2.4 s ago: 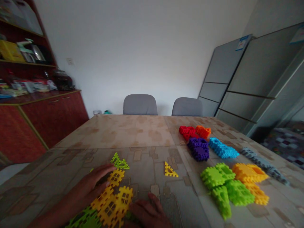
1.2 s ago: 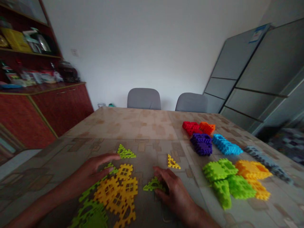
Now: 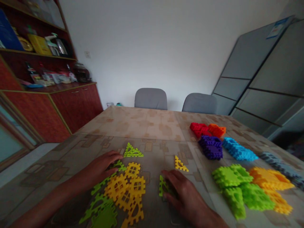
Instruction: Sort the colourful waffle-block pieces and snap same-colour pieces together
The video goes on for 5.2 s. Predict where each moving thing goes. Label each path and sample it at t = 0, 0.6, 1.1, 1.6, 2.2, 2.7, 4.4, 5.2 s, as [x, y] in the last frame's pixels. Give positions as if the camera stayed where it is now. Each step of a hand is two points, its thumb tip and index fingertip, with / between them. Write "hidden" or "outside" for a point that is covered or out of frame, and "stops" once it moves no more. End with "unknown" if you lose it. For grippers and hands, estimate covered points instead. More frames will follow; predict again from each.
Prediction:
green triangular waffle piece: [163, 187] [166, 193] [167, 198] [167, 201] stops
green triangular waffle piece: [119, 166] [119, 166] [116, 162] [118, 162] [133, 173] [164, 193] [165, 194] [167, 199]
green triangular waffle piece: [99, 187] [99, 187] [99, 187] [99, 187] [99, 187] [99, 187] hidden [169, 188]
left hand: [117, 167]/[124, 159] [118, 168]/[124, 161] [115, 164]/[118, 161] [114, 165]/[115, 162] [134, 165]/[136, 165] [166, 187]/[165, 184] unknown
right hand: [169, 193]/[161, 174] [168, 201]/[162, 172] [169, 193]/[164, 191] [172, 187]/[169, 191] [177, 183]/[169, 176] [170, 182]/[167, 179] [176, 201]/[164, 191] [182, 177]/[176, 171]

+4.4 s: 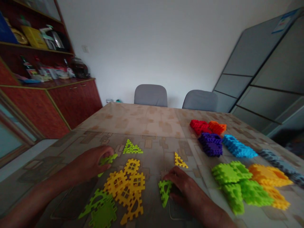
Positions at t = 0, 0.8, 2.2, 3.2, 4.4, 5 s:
green triangular waffle piece: [95, 201] [95, 201] [102, 190] [124, 172] [165, 174] [168, 180]
right hand: [174, 196]/[163, 187] [182, 173]/[175, 167] [172, 194]/[161, 170] [169, 197]/[161, 168] [173, 178]/[171, 183] [174, 176]/[179, 183]

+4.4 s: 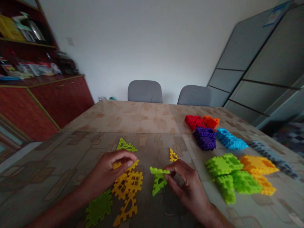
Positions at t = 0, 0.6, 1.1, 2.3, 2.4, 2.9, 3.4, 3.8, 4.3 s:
green triangular waffle piece: [159, 172] [162, 177] [162, 179] [159, 182] [158, 182] [160, 188] [179, 200] [176, 199] [175, 197]
left hand: [133, 158]/[136, 161] [134, 167]/[139, 171] [134, 168]/[139, 171] [120, 151]/[124, 150] [121, 152]/[125, 151] [124, 156]/[128, 155] [143, 181]/[149, 183] outside/[171, 179] [163, 223]/[174, 177]
right hand: [167, 174]/[165, 180] [167, 173]/[173, 179] [167, 174]/[170, 182] [165, 191]/[154, 172] [165, 191]/[154, 171] [166, 194]/[154, 175] [187, 204]/[172, 187] [182, 205]/[174, 187] [179, 199]/[178, 194]

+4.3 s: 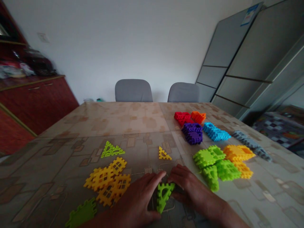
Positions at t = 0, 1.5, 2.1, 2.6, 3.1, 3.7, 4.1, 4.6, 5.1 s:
green triangular waffle piece: [164, 194] [215, 176] [212, 176] [211, 173] [210, 175] [213, 175] stops
small yellow triangular waffle piece: [163, 154] [163, 154] [163, 154] [163, 154] [163, 154] [163, 154] [146, 167] [147, 164] [147, 164]
yellow square window piece: [122, 183] [122, 183] [122, 183] [122, 183] [122, 183] [122, 183] [122, 183] [122, 186] [132, 194]
yellow square window piece: [108, 193] [108, 193] [108, 193] [108, 193] [108, 193] [108, 193] [108, 193] [108, 193] [112, 187]
yellow square window piece: [102, 177] [102, 177] [102, 177] [102, 177] [102, 177] [102, 177] [102, 172] [101, 165] [101, 165]
left hand: [153, 221]/[164, 174] [210, 195]/[216, 190] [206, 157]/[204, 147] [204, 155]/[202, 148] [203, 159]/[206, 150] [102, 191]/[111, 165] [103, 176]/[112, 161] [105, 190]/[114, 174] [108, 199]/[120, 175]
right hand: [168, 195]/[167, 191] [221, 181]/[217, 172] [213, 182]/[211, 165] [211, 181]/[213, 163] [214, 174]/[218, 162] [167, 176]/[161, 157] [152, 177]/[144, 170] [124, 199]/[115, 178] [137, 218]/[135, 180]

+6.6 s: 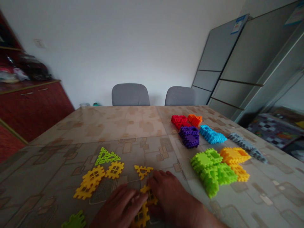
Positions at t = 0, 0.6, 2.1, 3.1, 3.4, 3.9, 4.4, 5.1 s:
yellow square window piece: [149, 195] [152, 192] [146, 202] [141, 205] hidden hidden hidden hidden
yellow square window piece: [139, 215] [135, 208] [138, 209] [137, 207] [139, 211] stops
yellow square window piece: [95, 175] [95, 175] [95, 175] [95, 175] [94, 176] [96, 175] [106, 175] [106, 179]
left hand: [139, 214]/[146, 197] [119, 185]/[125, 167] unknown
right hand: [149, 210]/[149, 190] [157, 207]/[152, 186] [145, 227]/[142, 198] [139, 224]/[139, 195] outside/[137, 203] [146, 199]/[142, 186] [157, 176]/[153, 173] [157, 180]/[153, 178]

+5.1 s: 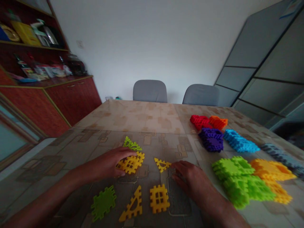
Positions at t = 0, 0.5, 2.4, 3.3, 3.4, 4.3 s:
yellow square window piece: [138, 159] [139, 163] [141, 168] [158, 195] [159, 198] [159, 198]
yellow square window piece: [131, 164] [137, 163] [118, 167] [132, 168] [137, 173] [158, 191]
left hand: [123, 172]/[137, 155] [133, 175]/[144, 152] [110, 175]/[123, 157] [128, 175]/[138, 156] [130, 179]/[140, 157] [150, 204]/[163, 173]
right hand: [176, 175]/[171, 172] [180, 170]/[173, 166] [142, 181]/[138, 163] [166, 209]/[154, 173] [168, 210]/[157, 172] [175, 186]/[167, 164]

